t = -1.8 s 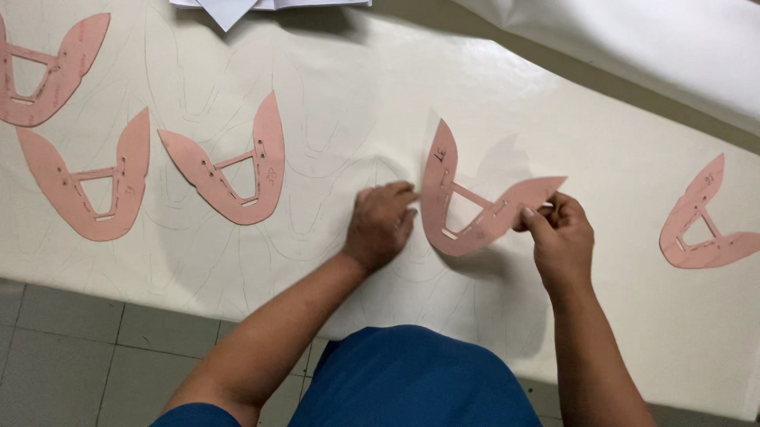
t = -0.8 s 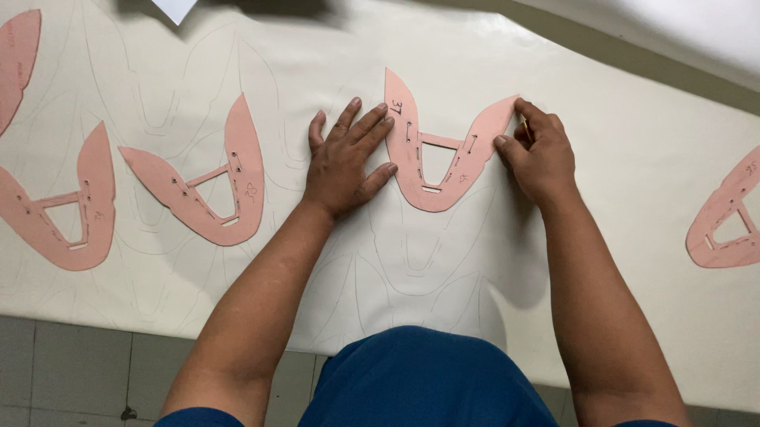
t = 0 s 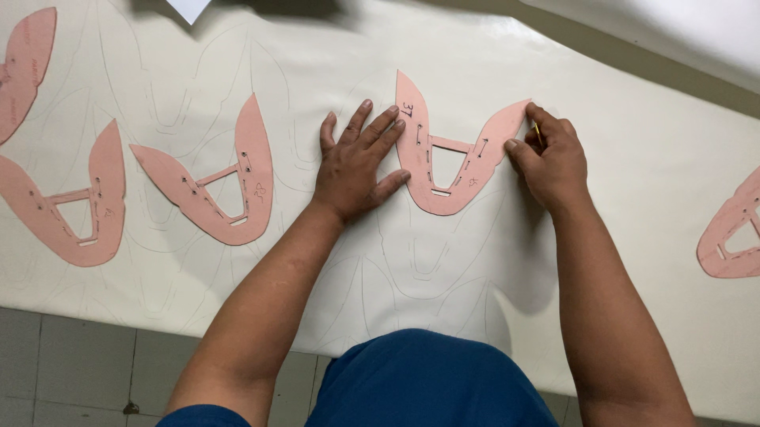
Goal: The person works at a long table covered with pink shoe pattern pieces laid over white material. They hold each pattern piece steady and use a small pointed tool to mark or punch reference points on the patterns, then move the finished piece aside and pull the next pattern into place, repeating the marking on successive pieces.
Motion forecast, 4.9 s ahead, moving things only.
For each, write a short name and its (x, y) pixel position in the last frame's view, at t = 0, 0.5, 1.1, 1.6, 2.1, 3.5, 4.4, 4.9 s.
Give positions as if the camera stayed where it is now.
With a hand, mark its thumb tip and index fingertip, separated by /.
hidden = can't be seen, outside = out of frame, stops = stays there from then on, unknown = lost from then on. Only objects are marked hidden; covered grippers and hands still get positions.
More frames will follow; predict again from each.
pink shoe pattern marked 37: (450, 145) (451, 144) (451, 145) (451, 145) (463, 146) (471, 148) (459, 147) (459, 148)
thin yellow marking tool: (538, 133) (538, 135) (539, 132) (539, 133) (538, 122) (417, 65) (459, 148) (481, 178)
left hand: (409, 179)/(401, 125) (415, 184)/(401, 124) (415, 187)/(410, 140) (414, 188)/(412, 140) (434, 172)/(427, 130) (449, 173)/(432, 128) (418, 177)/(420, 157) (422, 179)/(424, 153)
right hand: (509, 145)/(530, 109) (510, 144)/(531, 107) (510, 146)/(530, 108) (509, 146)/(531, 108) (513, 135)/(532, 107) (419, 62)/(420, 63) (465, 145)/(462, 143) (483, 181)/(483, 178)

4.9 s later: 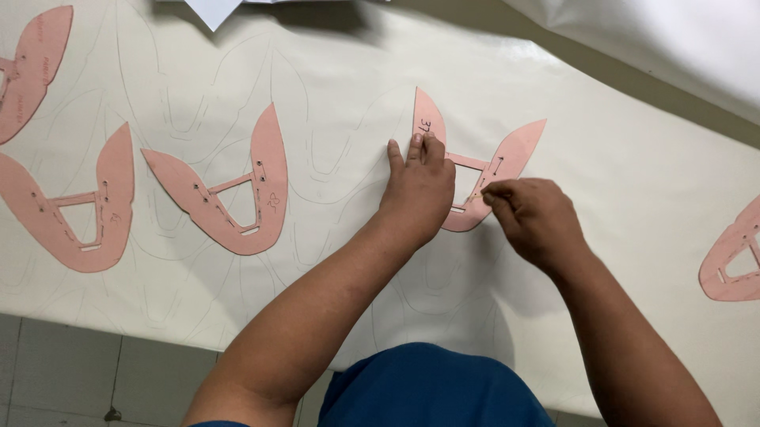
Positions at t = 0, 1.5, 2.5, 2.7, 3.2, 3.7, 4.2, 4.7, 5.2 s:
thin yellow marking tool: (488, 193) (558, 136) (460, 236) (504, 207) (464, 162) (426, 121) (476, 186) (454, 198) (455, 170)
left hand: (428, 191)/(431, 165) (429, 195)/(464, 159) (440, 188)/(459, 165) (446, 205)/(459, 163) (483, 196)/(471, 160) (452, 209)/(463, 168) (429, 189)/(442, 154) (428, 191)/(441, 151) (426, 194)/(439, 151)
right hand: (490, 196)/(489, 193) (555, 137)/(556, 136) (463, 238)/(461, 231) (504, 214)/(505, 207) (436, 206)/(431, 204) (431, 120)/(427, 118) (480, 185)/(476, 180) (459, 204)/(454, 196) (464, 177)/(459, 167)

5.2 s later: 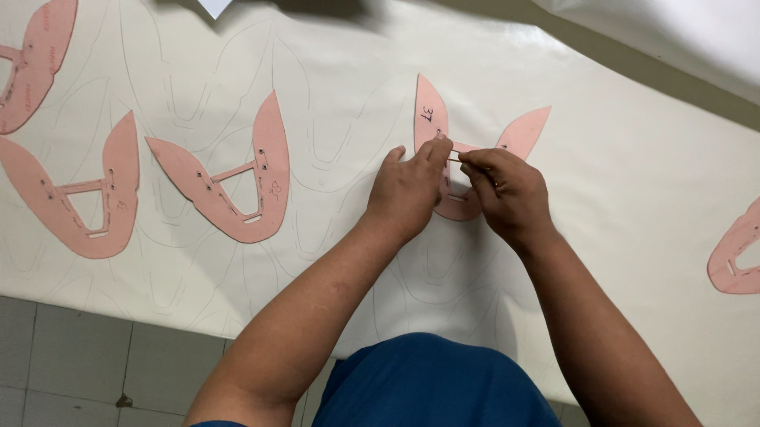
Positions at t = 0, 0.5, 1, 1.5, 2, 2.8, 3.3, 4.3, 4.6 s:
thin yellow marking tool: (458, 160) (462, 194) (477, 199) (482, 189) (497, 174) (515, 151) (511, 169) (453, 134) (469, 125)
left hand: (430, 185)/(443, 142) (432, 181)/(444, 167) (427, 188)/(439, 180) (427, 188)/(435, 164) (432, 184)/(436, 168) (425, 189)/(431, 174) (425, 187)/(436, 160) (426, 186)/(438, 155) (430, 187)/(437, 161)
right hand: (468, 167)/(462, 158) (473, 194)/(472, 188) (486, 202)/(487, 197) (490, 193)/(492, 188) (500, 171)/(504, 167) (523, 149)/(527, 147) (514, 166)/(516, 163) (458, 139)/(455, 133) (474, 126)/(470, 125)

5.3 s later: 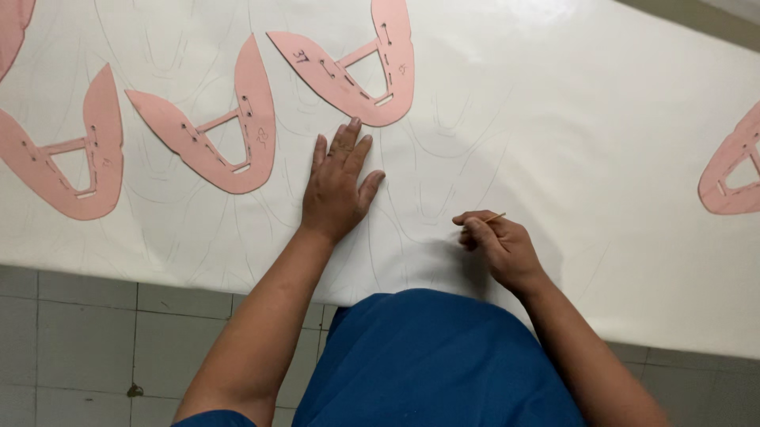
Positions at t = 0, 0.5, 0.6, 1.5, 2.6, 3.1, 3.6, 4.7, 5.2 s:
pink shoe pattern with darkened tip: (746, 165) (746, 165) (746, 165) (746, 165) (746, 165) (657, 154) (561, 177) (611, 195) (521, 193)
thin yellow marking tool: (490, 219) (462, 237) (462, 237) (475, 154) (620, 236) (617, 190) (588, 186) hidden hidden
left hand: (380, 175)/(367, 138) (382, 163)/(370, 130) (382, 162)/(370, 129) (380, 177)/(374, 139) (363, 159)/(359, 122) (418, 250)/(414, 223) (409, 234)/(404, 213) (429, 223)/(427, 199) (458, 206)/(448, 160)
right hand: (472, 224)/(457, 226) (449, 238)/(441, 233) (450, 237)/(442, 233) (458, 156)/(456, 151) (616, 238)/(621, 218) (599, 200)/(617, 172) (554, 195)/(607, 167) (534, 204)/(560, 181) (511, 226)/(520, 202)

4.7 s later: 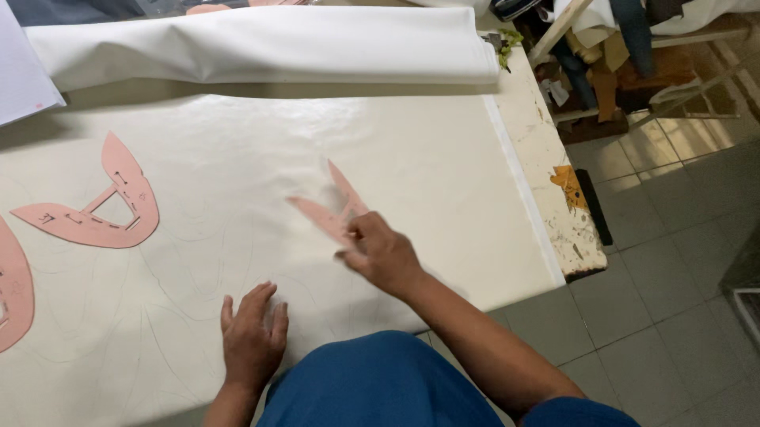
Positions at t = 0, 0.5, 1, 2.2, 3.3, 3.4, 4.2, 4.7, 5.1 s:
pink shoe pattern with darkened tip: (341, 216) (316, 246) (323, 230) (330, 237) (329, 235) (329, 236) (329, 236) (330, 236) (337, 236)
thin yellow marking tool: hidden hidden (380, 214) (392, 214) (393, 217) (392, 216) (393, 218) (392, 218) (363, 206)
left hand: (281, 309)/(272, 289) (305, 283)/(278, 248) (306, 264)/(289, 233) (317, 270)/(297, 238) (319, 274)/(296, 241) (319, 273)/(296, 241) (319, 272)/(296, 241) (328, 280)/(310, 245) (343, 279)/(333, 254)
right hand: (341, 251)/(353, 226) (357, 278)/(358, 257) (366, 234)/(374, 200) (377, 241)/(385, 202) (380, 238)/(383, 200) (381, 240)/(383, 200) (379, 240)/(383, 202) (380, 239)/(384, 202) (358, 212)/(356, 207)

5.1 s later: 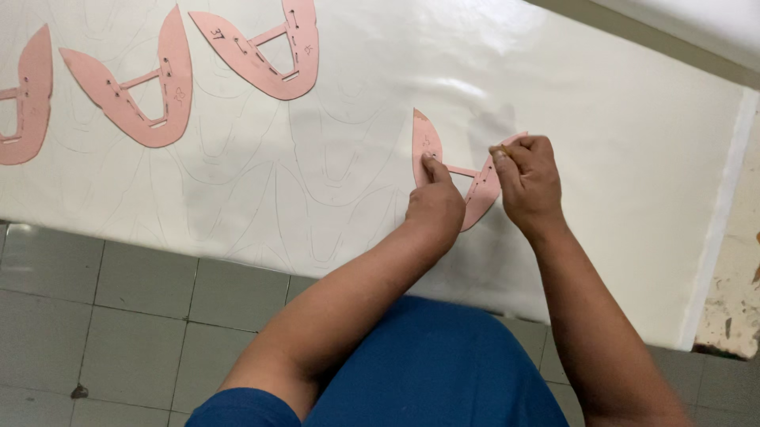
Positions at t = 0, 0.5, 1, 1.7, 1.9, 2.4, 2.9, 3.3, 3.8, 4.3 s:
thin yellow marking tool: (501, 152) (426, 163) (426, 108) (454, 168) (459, 168) (462, 192) (484, 179) (499, 173) (531, 135) (548, 134)
left hand: (434, 212)/(435, 183) (445, 224)/(449, 207) (440, 212)/(441, 192) (434, 199)/(436, 174) (432, 196)/(434, 172) (430, 196)/(433, 176) (430, 198)/(437, 177) (438, 204)/(457, 171) (431, 205)/(456, 171) (430, 205)/(456, 171)
right hand: (493, 156)/(492, 149) (423, 166)/(422, 169) (430, 101)/(429, 105) (461, 165)/(460, 166) (463, 167)/(463, 166) (461, 198)/(461, 195) (488, 179)/(490, 177) (496, 175)/(492, 170) (524, 135)/(520, 136) (543, 136)/(538, 135)

